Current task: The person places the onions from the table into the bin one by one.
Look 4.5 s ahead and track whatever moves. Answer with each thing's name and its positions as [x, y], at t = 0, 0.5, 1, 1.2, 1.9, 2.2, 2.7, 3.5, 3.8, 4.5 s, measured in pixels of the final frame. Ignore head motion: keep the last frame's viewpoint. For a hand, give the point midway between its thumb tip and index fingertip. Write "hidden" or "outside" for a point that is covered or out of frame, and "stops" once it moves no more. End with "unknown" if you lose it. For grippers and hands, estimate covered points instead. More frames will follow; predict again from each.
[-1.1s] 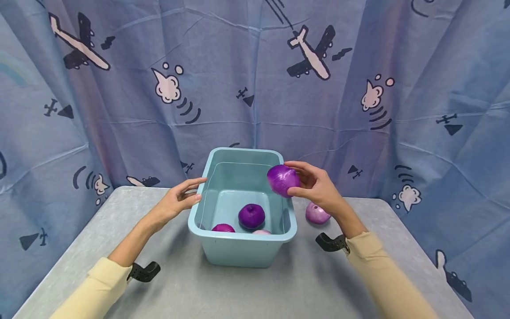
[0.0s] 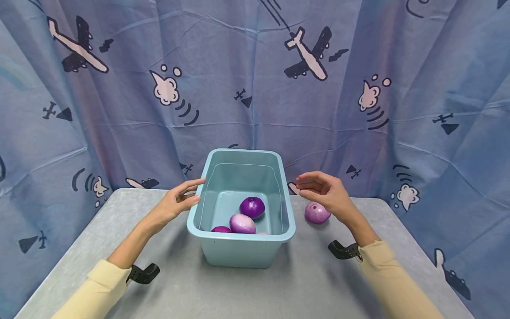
light purple onion: [317, 213] [317, 213] [317, 213] [317, 213] [317, 212] [317, 212] [318, 212] [327, 211] [331, 208] [330, 194]
right hand: [308, 187] [325, 194] [336, 204] [334, 206] [327, 208] [326, 208] [327, 208] [336, 208] [341, 206] [342, 192]

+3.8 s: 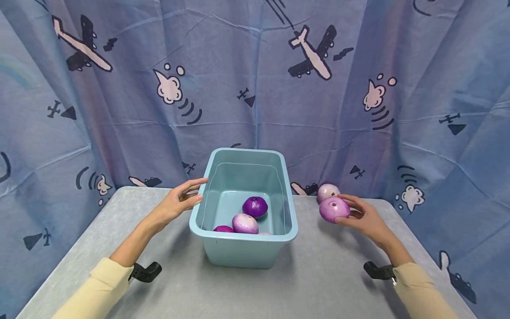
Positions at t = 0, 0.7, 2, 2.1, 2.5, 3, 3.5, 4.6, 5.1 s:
light purple onion: [334, 209] [333, 194] [296, 177] [293, 177] [274, 192] [264, 215] stops
right hand: [344, 207] [346, 193] [309, 176] [305, 176] [295, 176] [306, 182] [326, 192] [353, 197] [348, 196]

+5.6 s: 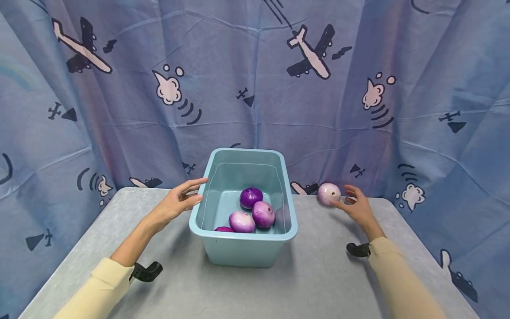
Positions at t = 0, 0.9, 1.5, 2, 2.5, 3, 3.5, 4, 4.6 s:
white and purple onion: [329, 194] [329, 194] [330, 194] [334, 193] [336, 190] [329, 190] [325, 182] [316, 172] [291, 174]
right hand: [346, 193] [338, 192] [335, 191] [339, 191] [342, 188] [339, 187] [336, 180] [327, 171] [302, 173]

